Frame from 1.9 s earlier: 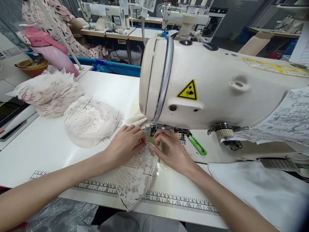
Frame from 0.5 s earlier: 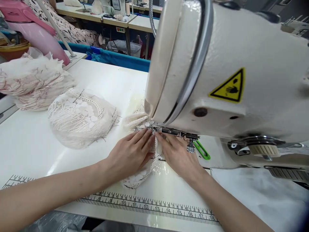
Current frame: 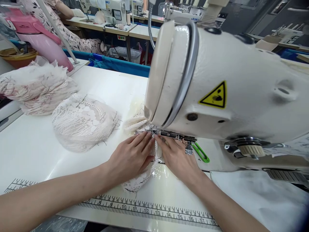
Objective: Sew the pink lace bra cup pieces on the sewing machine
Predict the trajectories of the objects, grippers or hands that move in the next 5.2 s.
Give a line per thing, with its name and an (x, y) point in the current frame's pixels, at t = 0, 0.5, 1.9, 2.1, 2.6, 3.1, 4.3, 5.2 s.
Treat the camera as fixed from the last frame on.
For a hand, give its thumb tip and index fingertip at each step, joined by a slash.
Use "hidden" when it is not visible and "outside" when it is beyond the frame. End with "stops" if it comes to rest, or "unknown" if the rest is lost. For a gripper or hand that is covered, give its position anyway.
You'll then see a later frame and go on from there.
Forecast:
pale pink lace bra cup piece: (141, 162) (140, 160) (144, 148) (143, 144) (143, 143) (143, 141) stops
left hand: (154, 155)/(155, 139) (154, 154)/(155, 138) (146, 155)/(146, 161) (145, 156)/(145, 162) (146, 159)/(151, 155) (148, 158)/(153, 154) (138, 149)/(145, 146) (145, 152)/(154, 140)
right hand: (168, 147)/(157, 138) (168, 146)/(157, 138) (159, 161)/(157, 155) (160, 156)/(155, 154) (161, 154)/(153, 156) (162, 153)/(156, 152) (155, 153)/(150, 155) (162, 148)/(154, 146)

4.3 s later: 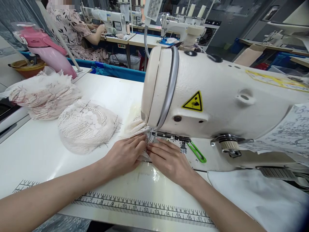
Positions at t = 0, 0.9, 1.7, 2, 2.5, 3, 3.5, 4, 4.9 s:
pale pink lace bra cup piece: (142, 142) (142, 142) (143, 141) (141, 140) (140, 137) (139, 136) (139, 136) (140, 136) (138, 134)
left hand: (138, 151)/(144, 148) (144, 153)/(153, 142) (146, 153)/(154, 144) (140, 152)/(149, 143) (143, 151)/(150, 141) (141, 151)/(148, 141) (146, 152)/(149, 140) (148, 153)/(151, 140) (141, 149)/(150, 142)
right hand: (154, 153)/(149, 156) (161, 149)/(153, 147) (164, 146)/(155, 144) (160, 149)/(151, 147) (152, 148)/(149, 151) (152, 149)/(148, 150) (153, 149)/(150, 150) (160, 147)/(154, 147) (164, 147)/(154, 147)

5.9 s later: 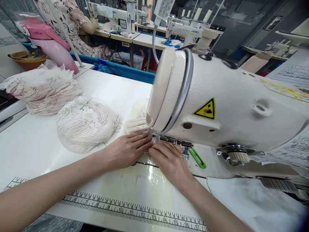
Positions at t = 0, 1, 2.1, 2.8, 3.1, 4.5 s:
right hand: (156, 150)/(151, 153) (152, 154)/(151, 151) (156, 150)/(157, 145) (157, 149)/(157, 143) (155, 152)/(156, 143) (156, 152)/(156, 147)

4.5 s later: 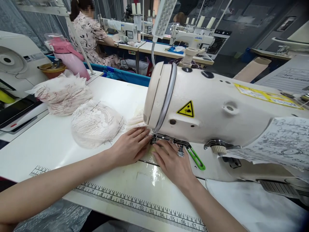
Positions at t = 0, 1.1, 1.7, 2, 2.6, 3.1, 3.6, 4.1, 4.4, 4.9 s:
pale pink lace bra cup piece: (97, 124) (128, 167) (134, 179) (139, 184) (137, 167) (141, 154) (140, 152) (139, 153) (138, 152) (143, 146)
left hand: (147, 148)/(151, 138) (135, 168)/(136, 171) (143, 159)/(137, 153) (149, 154)/(144, 154) (147, 143)/(149, 141) (148, 149)/(153, 142) (149, 148)/(153, 143) (150, 148)/(155, 141) (137, 194)/(140, 163) (144, 149)/(143, 152)
right hand: (155, 151)/(155, 146) (162, 147)/(160, 144) (150, 160)/(149, 147) (151, 160)/(151, 145) (164, 153)/(155, 151) (169, 156)/(154, 145) (172, 156)/(155, 145) (169, 152)/(156, 144) (166, 152)/(156, 148) (159, 154)/(153, 156)

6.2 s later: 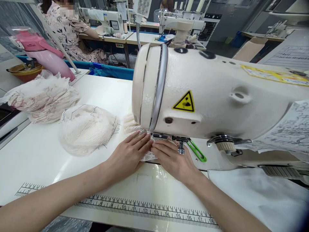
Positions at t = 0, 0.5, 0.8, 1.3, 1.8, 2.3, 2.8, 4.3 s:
pale pink lace bra cup piece: (141, 143) (141, 142) (140, 142) (138, 139) (139, 139) (140, 138) (140, 136) (140, 142)
left hand: (144, 154)/(153, 142) (145, 152)/(153, 141) (141, 150)/(149, 143) (140, 148)/(147, 141) (142, 150)/(148, 140) (145, 151)/(148, 140) (147, 148)/(149, 139) (142, 149)/(138, 154)
right hand: (160, 149)/(152, 149) (160, 148)/(154, 148) (158, 150)/(150, 148) (154, 151)/(148, 150) (158, 150)/(151, 150) (162, 147)/(154, 146) (164, 145)/(155, 143) (148, 157)/(146, 158)

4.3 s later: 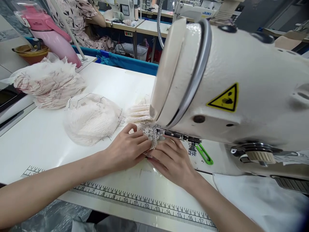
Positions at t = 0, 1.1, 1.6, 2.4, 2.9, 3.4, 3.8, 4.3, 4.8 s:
pale pink lace bra cup piece: (146, 137) (143, 138) (142, 135) (145, 134) (145, 132) (145, 132) (144, 131) (143, 129) (143, 127)
left hand: (148, 145)/(144, 150) (143, 148)/(156, 138) (144, 149)/(155, 137) (150, 152)/(157, 136) (150, 148)/(158, 143) (148, 146)/(151, 143) (147, 143)/(152, 139) (148, 145)/(154, 136) (149, 147)/(157, 137)
right hand: (154, 154)/(151, 155) (155, 154)/(149, 158) (159, 152)/(153, 157) (165, 148)/(160, 150) (165, 147)/(161, 146) (158, 154)/(154, 148) (158, 153)/(154, 146) (160, 149)/(158, 143) (163, 147)/(160, 137)

